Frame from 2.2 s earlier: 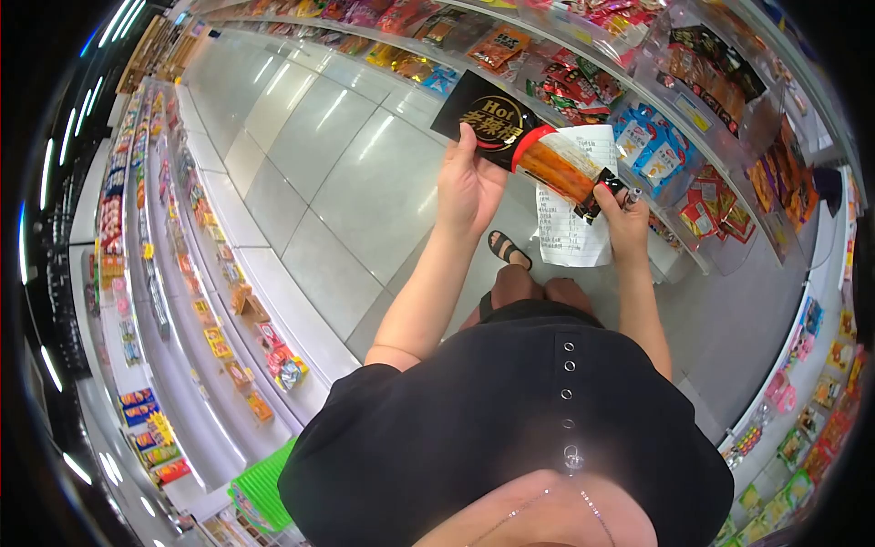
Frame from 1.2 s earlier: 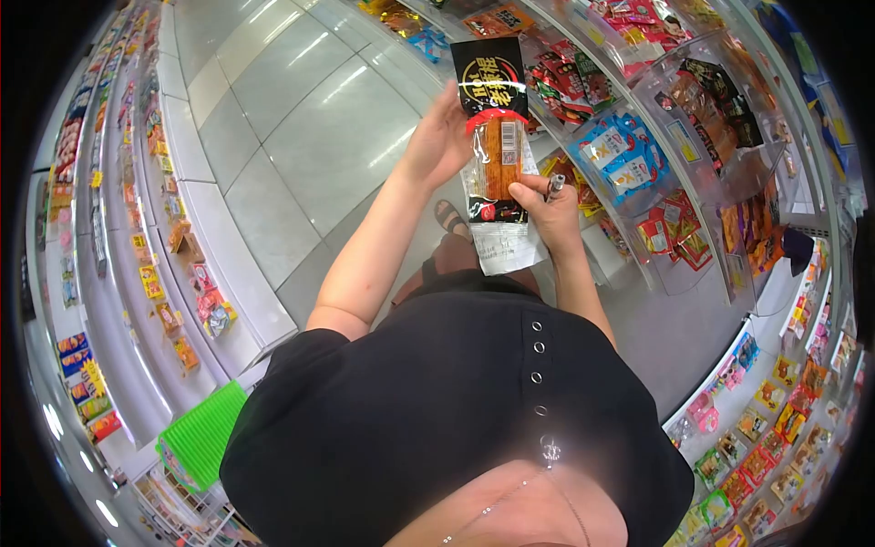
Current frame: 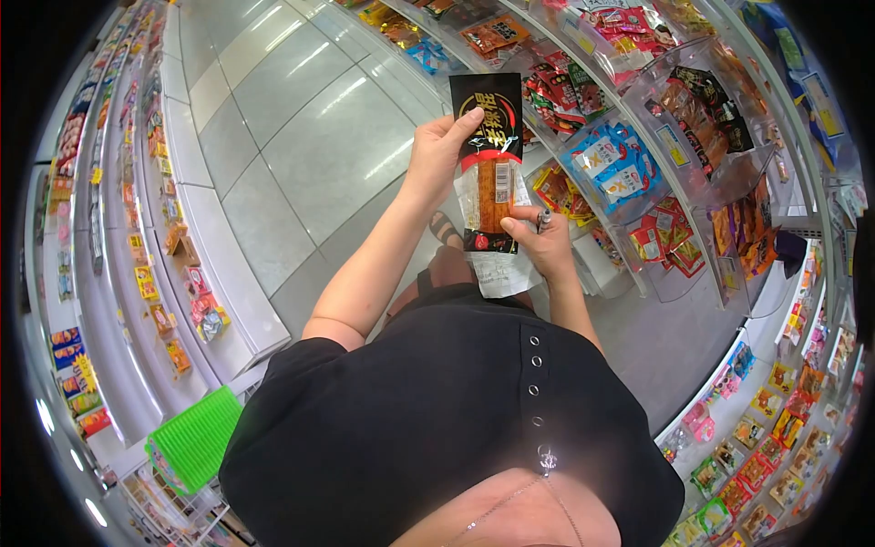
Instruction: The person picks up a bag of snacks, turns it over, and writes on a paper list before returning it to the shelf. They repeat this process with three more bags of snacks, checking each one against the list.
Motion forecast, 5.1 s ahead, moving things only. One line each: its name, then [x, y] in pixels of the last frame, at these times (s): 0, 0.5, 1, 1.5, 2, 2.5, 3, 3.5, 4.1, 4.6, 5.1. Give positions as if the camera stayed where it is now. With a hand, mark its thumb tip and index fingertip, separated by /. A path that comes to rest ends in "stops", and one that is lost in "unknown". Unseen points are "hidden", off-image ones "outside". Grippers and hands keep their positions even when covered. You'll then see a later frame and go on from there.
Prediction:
black and orange spicy snack bag: [489, 165] [493, 170] [524, 160] [550, 195] [676, 188] [713, 211] [706, 192] [702, 187] [692, 181] [676, 192] [671, 195]
handwritten paper list: [502, 260] [508, 264] [518, 250] [529, 248] [608, 235] [649, 265] [642, 260] [635, 258] [629, 253] [624, 250] [613, 264]
black and clear pen: [543, 220] [547, 224] [567, 214] [588, 211] [713, 251] [753, 313] [756, 297] [758, 296] [752, 285] [739, 294] [739, 296]
left hand: [475, 110]/[489, 122] [480, 114]/[492, 129] [515, 157]/[520, 156] [543, 187]/[545, 173] [598, 162]/[603, 141] [569, 115]/[586, 91] [619, 128]/[622, 109] [547, 83]/[566, 68] [566, 106]/[579, 76] [627, 192]/[620, 124] [601, 189]/[601, 118]
right hand: [505, 224]/[504, 214] [509, 225]/[510, 215] [530, 212]/[529, 206] [552, 205]/[549, 193] [678, 215]/[669, 182] [724, 272]/[714, 213] [757, 262]/[738, 195] [751, 249]/[744, 201] [718, 232]/[724, 194] [653, 244]/[680, 208] [653, 233]/[685, 207]

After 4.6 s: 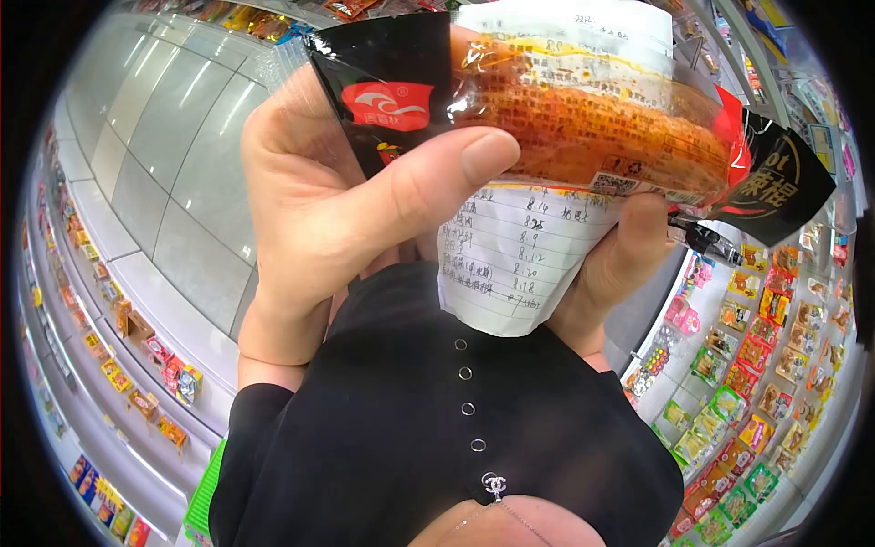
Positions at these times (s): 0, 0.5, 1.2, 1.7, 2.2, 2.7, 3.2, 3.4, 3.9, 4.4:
black and orange spicy snack bag: [588, 120] [583, 124] [592, 149] [607, 132] [602, 119] [600, 126] [550, 82] [517, 88] [501, 106] [492, 110]
handwritten paper list: [533, 212] [527, 225] [524, 245] [539, 226] [534, 219] [535, 227] [502, 146] [474, 148] [464, 162] [461, 164]
black and clear pen: [707, 241] [705, 234] [699, 251] [705, 247] [705, 234] [715, 227] [599, 125] [560, 119] [539, 128] [534, 134]
left hand: [494, 153]/[469, 47] [460, 154]/[442, 48] [552, 139]/outside [528, 165]/[486, 23] [468, 128]/[443, 25] [451, 140]/[460, 62] [462, 92]/[454, 57] [436, 103]/[433, 81] [429, 118]/[423, 91] [417, 128]/[413, 104]
right hand: [571, 196]/[601, 134] [570, 175]/[608, 129] [697, 227]/[596, 90] [665, 207]/[654, 129] [600, 167]/[633, 126] [577, 162]/[609, 119] [536, 101]/[545, 80] [507, 106]/[507, 92] [492, 116]/[491, 101] [485, 129]/[483, 115]

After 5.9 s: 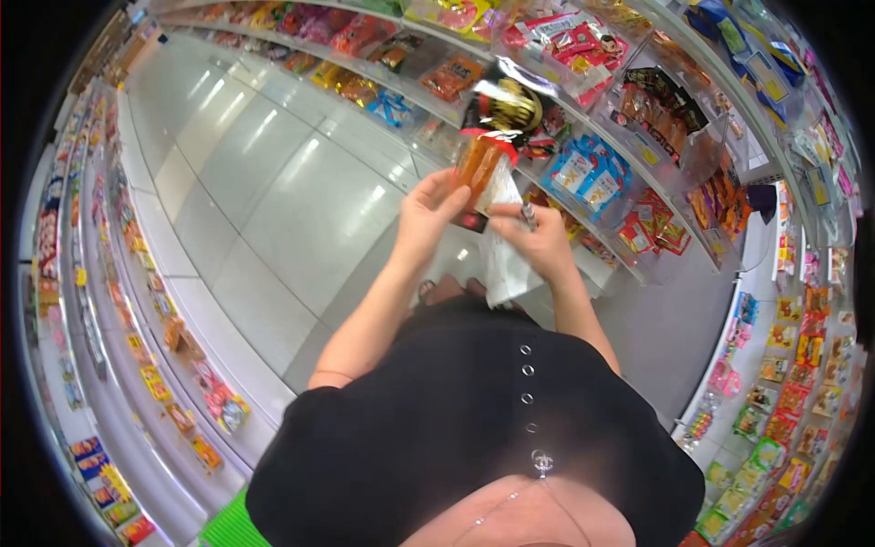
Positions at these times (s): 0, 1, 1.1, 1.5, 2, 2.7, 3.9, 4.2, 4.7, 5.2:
black and orange spicy snack bag: [489, 148] [461, 165] [446, 159] [448, 167] [486, 115] [512, 147] [570, 171] [551, 174] [528, 164] [522, 176]
handwritten paper list: [507, 239] [463, 212] [448, 207] [439, 211] [486, 184] [481, 232] [542, 217] [527, 222] [499, 209] [490, 218]
black and clear pen: [528, 216] [518, 175] [503, 173] [499, 183] [589, 162] [603, 232] hidden hidden hidden hidden
left hand: [467, 190]/[466, 173] [373, 148]/[428, 168] [390, 156]/[415, 166] [398, 168]/[410, 175] [416, 135]/[425, 109] [390, 136]/[406, 93] [473, 183]/[472, 188] [471, 188]/[474, 190] [450, 180]/[458, 185] [451, 184]/[458, 181]
right hand: [498, 224]/[496, 215] [480, 173]/[480, 175] [467, 171]/[468, 172] [465, 175]/[468, 169] [536, 135]/[536, 128] [525, 197]/[540, 172] [586, 183]/[592, 175] [563, 183]/[570, 174] [533, 171]/[540, 162] [525, 185]/[539, 173]

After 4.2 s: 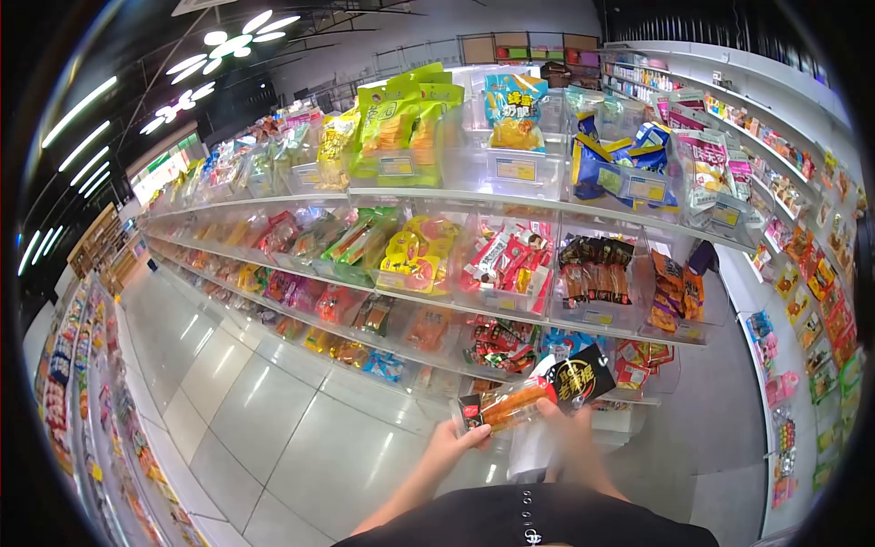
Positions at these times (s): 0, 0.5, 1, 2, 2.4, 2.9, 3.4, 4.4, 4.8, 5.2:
black and orange spicy snack bag: [536, 394] [518, 396] [517, 405] [507, 399] [533, 397] [532, 403] [525, 413] [494, 413] [491, 414] [439, 425]
handwritten paper list: [533, 435] [511, 437] [507, 444] [515, 450] [529, 470] [539, 477] [545, 477] [535, 456] [532, 456] [517, 443]
black and clear pen: hidden hidden hidden [560, 418] [564, 418] [558, 429] [563, 426] [535, 442] stops
left hand: [485, 427]/[488, 427] [468, 428]/[474, 428] [470, 430]/[473, 425] [468, 429]/[468, 417] [516, 465]/[530, 436] [508, 433]/[497, 390] [513, 432]/[505, 396] [487, 395]/[490, 385] [476, 381]/[486, 380] [436, 360]/[431, 388]
right hand: [546, 398]/[548, 389] [523, 403]/[525, 394] [522, 412]/[528, 399] [530, 421]/[524, 419] [533, 427]/[526, 424] [528, 440]/[524, 434] [534, 437]/[529, 434] [517, 451]/[515, 447] [516, 454]/[514, 447] [513, 458]/[513, 448]

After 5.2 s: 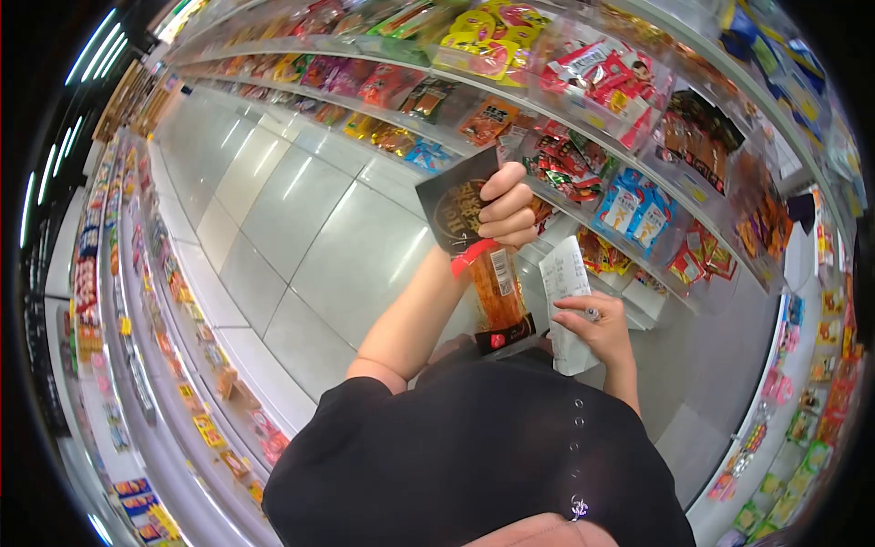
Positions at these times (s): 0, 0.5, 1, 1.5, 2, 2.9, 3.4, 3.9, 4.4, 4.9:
black and orange spicy snack bag: [483, 256] [496, 260] [497, 261] [512, 262] [555, 254] [539, 222] [676, 124] stops
handwritten paper list: [567, 301] [557, 301] [556, 301] [559, 304] [567, 335] [605, 294] [648, 260] [680, 243] [662, 223] [640, 210]
black and clear pen: [591, 315] [583, 315] [584, 313] [581, 314] [578, 315] [602, 292] [654, 279] [690, 255] [707, 250] [670, 259]
left hand: [500, 160]/[485, 199] [524, 174]/[502, 203] [523, 178]/[504, 203] [500, 180]/[516, 199] [570, 268]/[574, 253] [550, 233]/[554, 223] [714, 122]/[712, 125] [715, 159]/[712, 147] [651, 209]/[652, 203] [633, 185]/[651, 200]
right hand: [557, 319]/[560, 304] [551, 320]/[553, 305] [552, 317]/[553, 305] [540, 327]/[547, 303] [559, 314]/[561, 307] [596, 296]/[611, 276] [655, 284]/[659, 277] [690, 259]/[686, 245] [687, 237]/[685, 226] [658, 253]/[656, 239]

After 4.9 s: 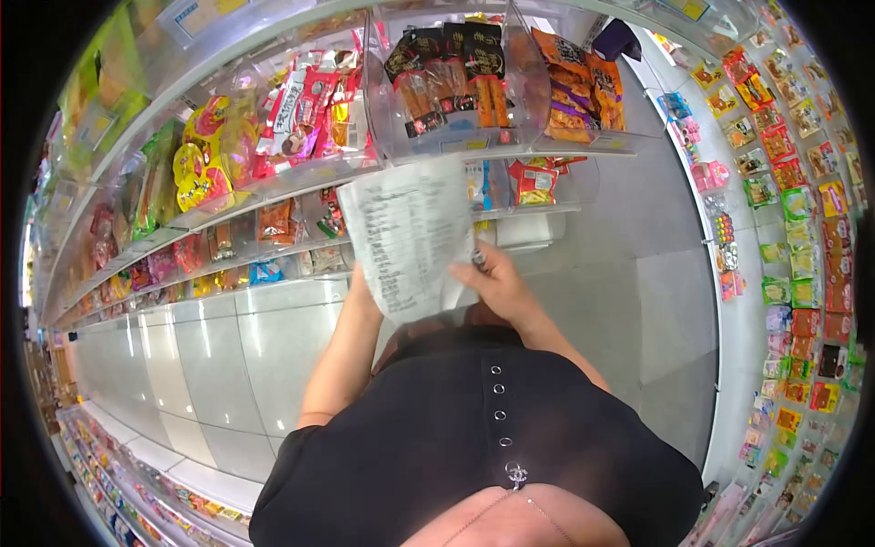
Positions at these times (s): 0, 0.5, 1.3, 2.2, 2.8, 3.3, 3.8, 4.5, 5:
black and orange spicy snack bag: [414, 85] [414, 85] [423, 79] [436, 104] stops
handwritten paper list: [410, 239] [465, 241] [487, 202] [403, 232] [369, 255] [384, 264] [388, 262] [391, 266] [395, 273]
black and clear pen: [477, 256] [533, 228] [553, 200] [460, 181] [491, 177] [479, 218] [485, 225] [488, 228] [491, 235]
left hand: [383, 226]/[417, 214] [476, 80]/[465, 74] [397, 84]/[395, 81] [377, 187]/[412, 161] [365, 207]/[389, 212] [380, 204]/[413, 203] [397, 198]/[435, 192] [392, 205]/[433, 195] [403, 210]/[441, 199]
right hand: [458, 266]/[450, 246] [518, 233]/[509, 220] [538, 201]/[533, 189] [450, 213]/[443, 209] [497, 142]/[455, 194] [434, 232]/[449, 237] [436, 231]/[460, 240] [439, 235]/[463, 244] [443, 242]/[467, 252]

